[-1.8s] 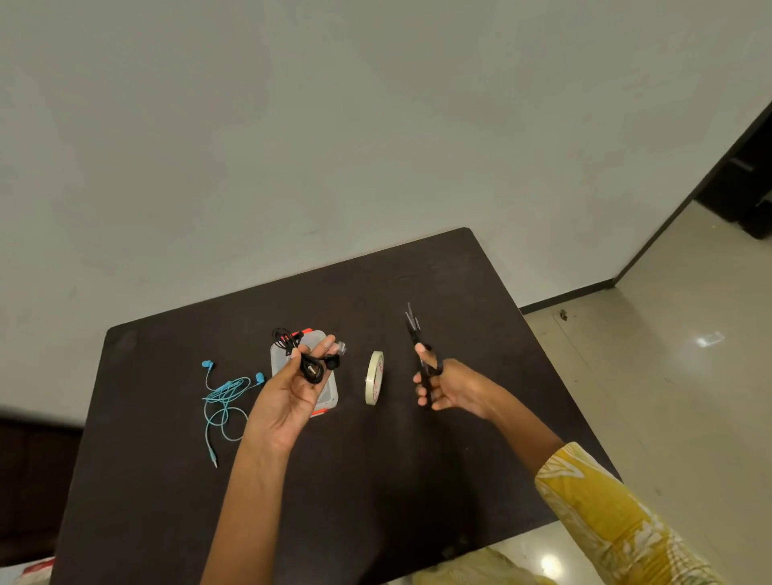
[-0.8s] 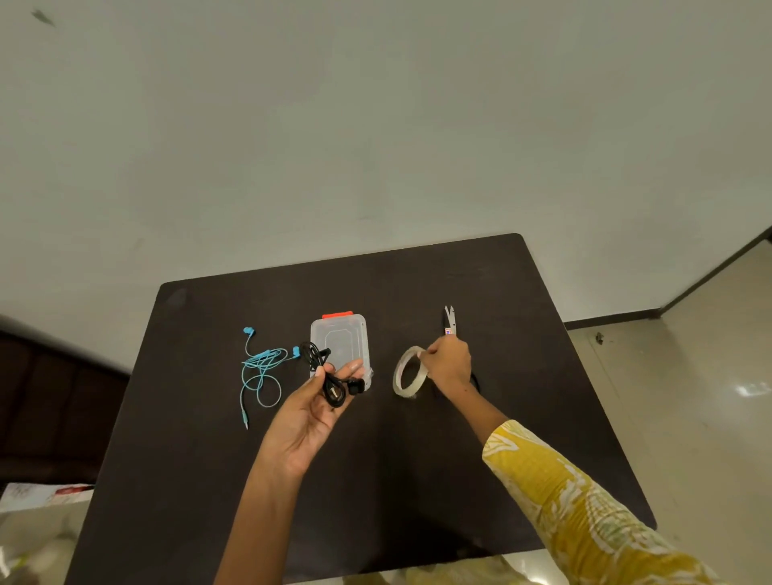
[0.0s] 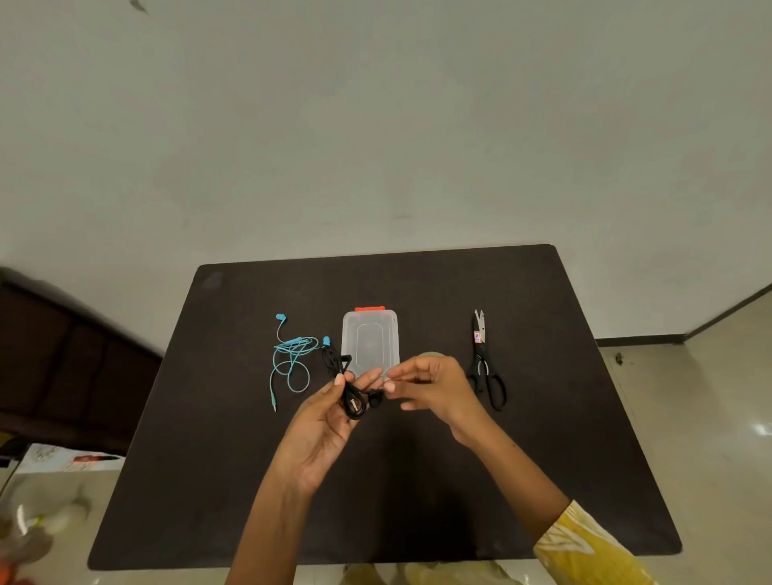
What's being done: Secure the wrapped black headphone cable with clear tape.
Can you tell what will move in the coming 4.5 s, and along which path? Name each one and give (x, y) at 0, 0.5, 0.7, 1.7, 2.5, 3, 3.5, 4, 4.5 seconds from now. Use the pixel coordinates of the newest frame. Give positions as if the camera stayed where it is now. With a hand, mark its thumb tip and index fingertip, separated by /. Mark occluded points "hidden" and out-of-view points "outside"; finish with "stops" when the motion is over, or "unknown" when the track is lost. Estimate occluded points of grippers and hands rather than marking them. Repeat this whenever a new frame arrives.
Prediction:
black headphone cable bundle: (347, 388) (338, 383) (337, 383) (336, 388) (367, 379) (359, 387) (369, 390) stops
piece of clear tape: (385, 379) (375, 371) (376, 367) (374, 368) (367, 384) (360, 383) (372, 386) stops
left hand: (347, 376)/(362, 376) (342, 375)/(351, 367) (342, 372)/(352, 366) (335, 378)/(352, 372) (370, 392)/(390, 388) (348, 377)/(378, 380) (363, 377)/(390, 396) (374, 378)/(375, 334) (366, 378)/(375, 384)
right hand: (385, 388)/(388, 375) (389, 372)/(383, 362) (379, 368)/(383, 361) (382, 363)/(384, 357) (363, 386)/(366, 381) (368, 383)/(377, 370) (374, 391)/(379, 385) (376, 392)/(368, 391) (376, 387)/(373, 389)

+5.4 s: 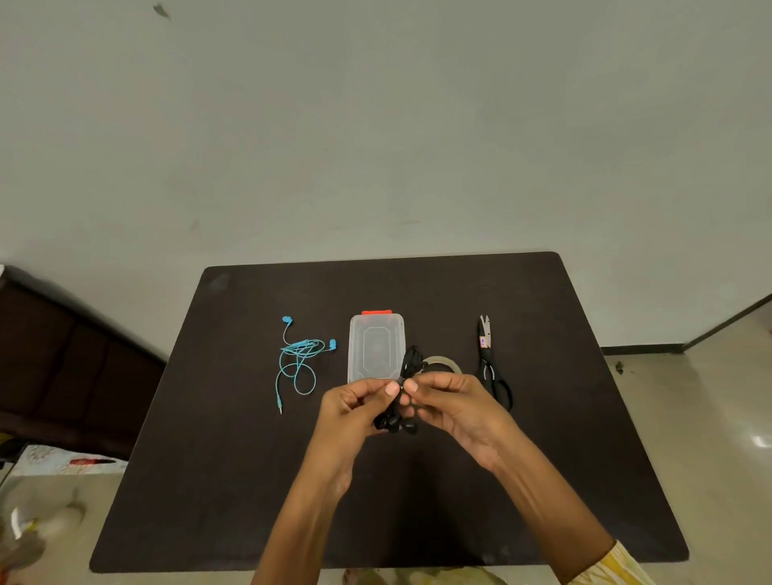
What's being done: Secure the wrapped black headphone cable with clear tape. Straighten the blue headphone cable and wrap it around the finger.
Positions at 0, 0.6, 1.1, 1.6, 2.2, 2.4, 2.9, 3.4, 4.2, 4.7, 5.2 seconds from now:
black headphone cable bundle: (401, 390) (395, 385) (400, 393) (403, 383) (404, 379) (405, 380) (405, 381) (408, 388) (413, 388) (328, 397) (235, 406)
left hand: (395, 385)/(407, 384) (397, 386)/(407, 399) (401, 392)/(405, 393) (399, 387)/(412, 386) (398, 383)/(404, 386) (397, 381)/(412, 385) (401, 379)/(421, 386) (405, 376)/(424, 404) (411, 382)/(426, 390) (273, 407)/(288, 406) (170, 436)/(183, 436)
right hand: (405, 384)/(396, 383) (403, 392)/(394, 390) (401, 385)/(397, 389) (407, 382)/(401, 380) (408, 381)/(403, 378) (408, 383)/(401, 380) (410, 381)/(404, 379) (410, 385)/(408, 388) (420, 387)/(414, 388) (306, 392)/(322, 392) (212, 405)/(227, 408)

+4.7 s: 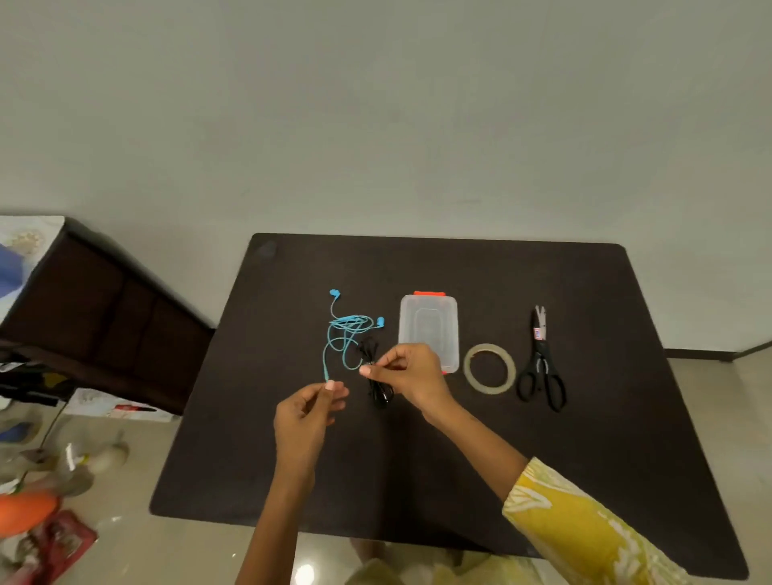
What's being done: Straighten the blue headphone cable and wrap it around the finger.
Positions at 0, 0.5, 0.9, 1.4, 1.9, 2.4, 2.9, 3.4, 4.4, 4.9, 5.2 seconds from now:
black headphone cable bundle: (376, 376) (276, 374) (292, 360) stops
blue headphones: (350, 329) (350, 329) (350, 329) (339, 360) (378, 414) (416, 405) (391, 398) (389, 397) (391, 419) (400, 407) (406, 422)
left hand: (328, 382)/(341, 383) (222, 399)/(235, 401) (237, 391)/(250, 394) (281, 391)/(287, 396) (325, 417)/(328, 407) (351, 407)/(356, 405) (373, 389)/(382, 367) (365, 383)/(372, 378) (386, 393)/(396, 379) (342, 399)/(351, 365) (404, 411)/(401, 366)
right hand: (360, 370)/(374, 372) (258, 372)/(273, 377) (293, 341)/(295, 343) (352, 372)/(350, 350) (394, 421)/(386, 404) (444, 413)/(431, 386) (386, 379)/(378, 370) (392, 389)/(387, 378) (396, 399)/(393, 389) (433, 389)/(431, 386) (405, 397)/(403, 393)

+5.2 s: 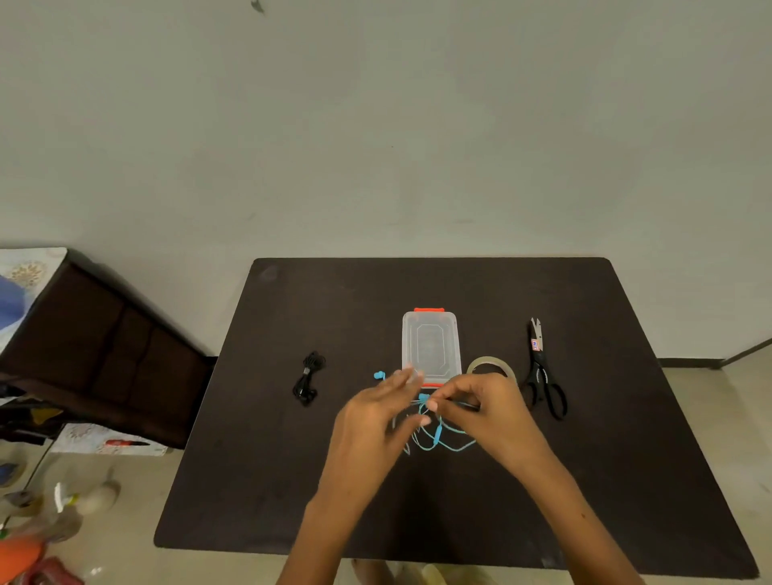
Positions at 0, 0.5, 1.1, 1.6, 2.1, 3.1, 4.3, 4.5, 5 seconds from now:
blue headphones: (431, 428) (437, 413) (444, 421) (439, 400) (449, 412) (462, 417) (444, 402) (441, 398) (441, 405)
left hand: (427, 418)/(421, 374) (380, 394)/(390, 377) (439, 400)/(448, 367) (363, 381)/(375, 356) (452, 393)/(458, 376) (454, 393)/(464, 373) (428, 383)/(436, 371) (412, 380)/(423, 370) (454, 379)/(457, 367)
right hand: (427, 404)/(425, 401) (473, 401)/(472, 397) (439, 391)/(437, 392) (488, 395)/(484, 390) (451, 388)/(446, 388) (452, 387)/(449, 388) (469, 396)/(464, 390) (469, 398)/(467, 395) (452, 396)/(447, 377)

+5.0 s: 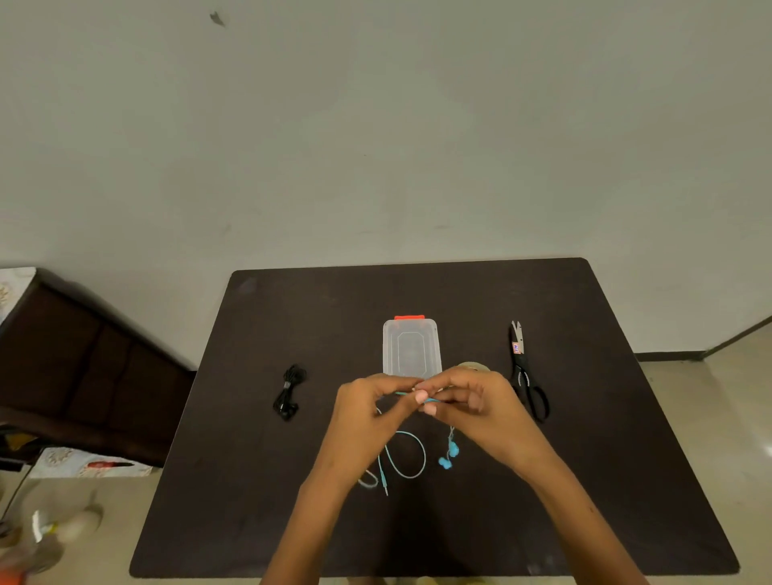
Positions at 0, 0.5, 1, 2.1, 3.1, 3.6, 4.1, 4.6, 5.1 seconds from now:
blue headphones: (414, 420) (412, 421) (415, 417) (402, 406) (423, 424) (425, 429) (419, 421) (404, 413) (394, 427)
left hand: (426, 393)/(430, 380) (407, 384)/(411, 382) (407, 376)/(409, 375) (357, 369)/(366, 368) (423, 396)/(426, 399) (424, 391)/(427, 392) (403, 371)/(404, 379) (364, 368)/(372, 373) (354, 366)/(364, 353)
right hand: (425, 409)/(420, 391) (427, 414)/(432, 400) (436, 391)/(439, 390) (450, 411)/(440, 423) (432, 416)/(431, 413) (439, 426)/(448, 416) (438, 408)/(426, 420) (446, 418)/(464, 452) (427, 424)/(448, 456)

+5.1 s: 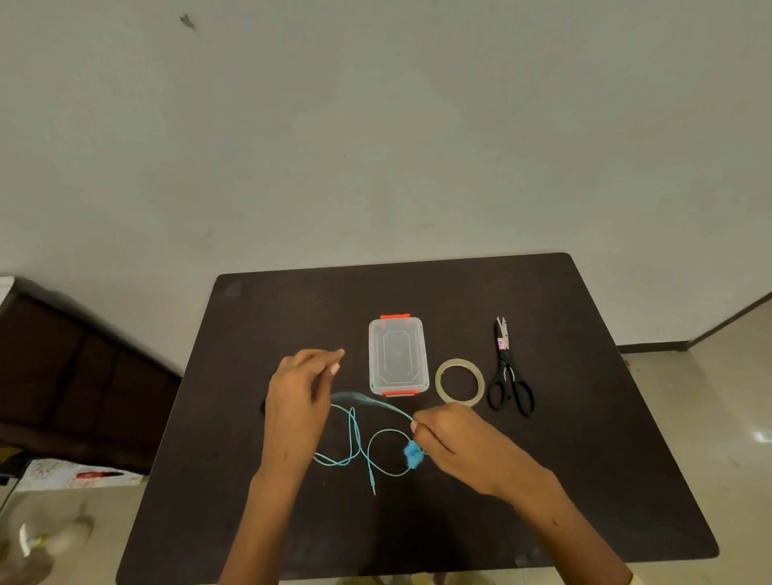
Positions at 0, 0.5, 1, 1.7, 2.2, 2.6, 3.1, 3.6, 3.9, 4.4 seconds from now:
blue headphones: (374, 425) (394, 437) (377, 431) (400, 426) (436, 430) (407, 441) (409, 441) (398, 451) (398, 411) (385, 422)
left hand: (334, 366)/(345, 353) (397, 396)/(393, 406) (377, 383)/(368, 400) (394, 391)/(394, 402) (427, 416)/(425, 401) (394, 476)/(380, 480) (387, 477)/(374, 471) (381, 436)/(364, 436) (340, 427)/(326, 427) (343, 388)/(370, 395)
right hand: (407, 421)/(427, 451) (407, 415)/(408, 423) (426, 429)/(431, 434) (441, 419)/(434, 416) (488, 435)/(500, 449) (488, 448)/(480, 431) (469, 450)/(461, 445) (390, 427)/(377, 409) (408, 395)/(404, 376) (373, 391)/(357, 392)

